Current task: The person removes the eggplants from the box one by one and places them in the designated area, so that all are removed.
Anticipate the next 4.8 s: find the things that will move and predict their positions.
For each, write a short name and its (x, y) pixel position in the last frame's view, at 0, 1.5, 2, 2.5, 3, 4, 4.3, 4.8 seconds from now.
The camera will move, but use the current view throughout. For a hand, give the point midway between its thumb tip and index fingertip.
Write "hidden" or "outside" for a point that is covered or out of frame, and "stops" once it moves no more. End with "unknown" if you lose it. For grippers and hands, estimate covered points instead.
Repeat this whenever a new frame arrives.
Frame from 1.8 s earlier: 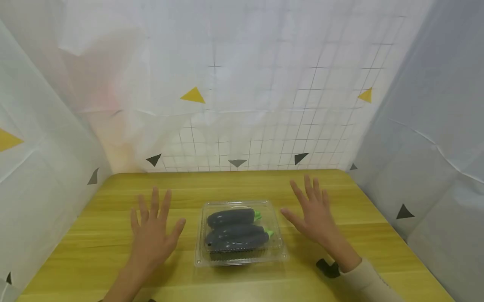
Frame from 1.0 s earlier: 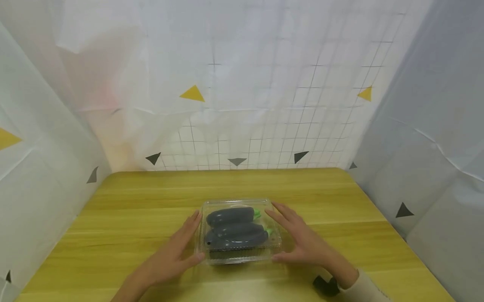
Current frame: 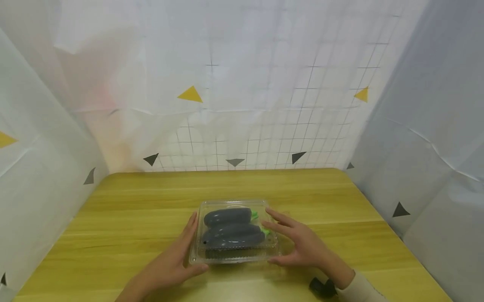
left hand: (207, 239) (205, 237) (206, 235) (204, 229) (206, 233) (203, 229) stops
right hand: (270, 243) (272, 237) (272, 234) (285, 211) (275, 222) (275, 221) (271, 224) (269, 225)

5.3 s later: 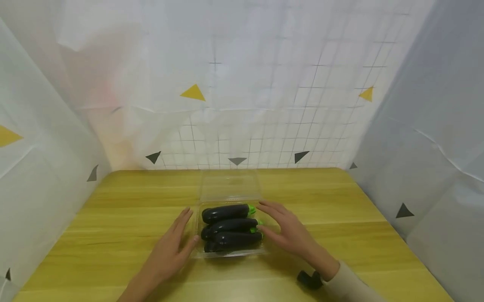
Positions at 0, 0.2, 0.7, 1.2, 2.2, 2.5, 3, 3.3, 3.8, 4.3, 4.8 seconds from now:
dark purple eggplant: (234, 225) (234, 225) (234, 225) (235, 223) (236, 223) (235, 221) (236, 218) (240, 216) (243, 211) (249, 205) (257, 198)
right hand: (261, 217) (253, 218) (248, 222) (244, 224) (246, 223) (247, 221) (248, 219) (251, 215) (255, 211) (262, 204) (269, 196)

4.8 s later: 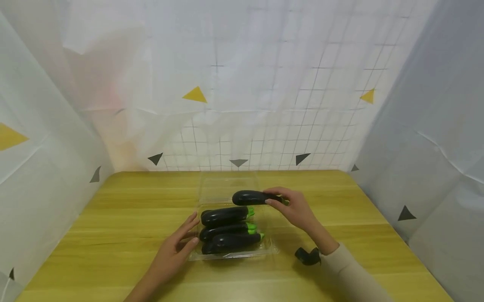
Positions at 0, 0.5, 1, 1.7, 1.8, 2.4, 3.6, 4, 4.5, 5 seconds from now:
dark purple eggplant: (257, 198) (263, 188) (268, 184) (274, 179) (275, 178) (278, 179) stops
right hand: (270, 198) (276, 188) (281, 183) (287, 177) (287, 177) (289, 177) (292, 180) (293, 181) (295, 180) (295, 177)

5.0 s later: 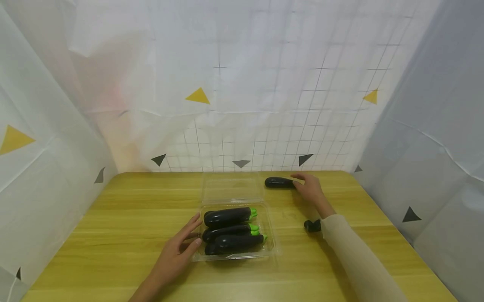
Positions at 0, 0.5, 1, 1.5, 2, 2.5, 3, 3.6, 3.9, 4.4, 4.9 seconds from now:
right hand: (298, 178) (290, 174) (280, 175) (271, 184) (264, 199) (259, 211) (253, 219) (246, 233) (245, 237) stops

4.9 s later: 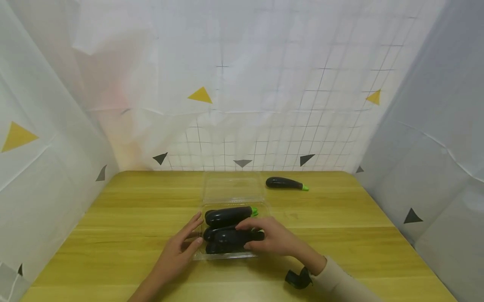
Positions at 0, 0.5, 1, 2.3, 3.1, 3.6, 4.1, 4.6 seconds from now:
dark purple eggplant: (238, 238) (235, 232) (237, 232) (240, 224) (247, 218) (251, 214) (254, 210) (259, 206)
right hand: (245, 238) (244, 233) (245, 233) (253, 226) (259, 220) (262, 216) (265, 212) (270, 208)

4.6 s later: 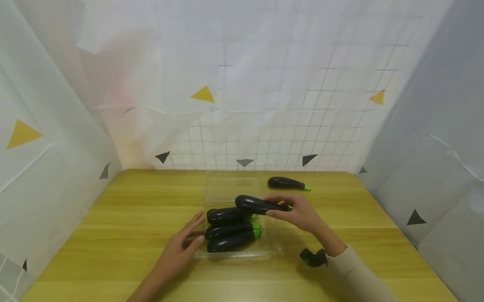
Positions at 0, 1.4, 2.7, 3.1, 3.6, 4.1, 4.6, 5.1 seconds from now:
dark purple eggplant: (261, 206) (274, 195) (288, 190) stops
right hand: (272, 207) (285, 198) (299, 191) (300, 191) (300, 192) (300, 195) (300, 195) (305, 192)

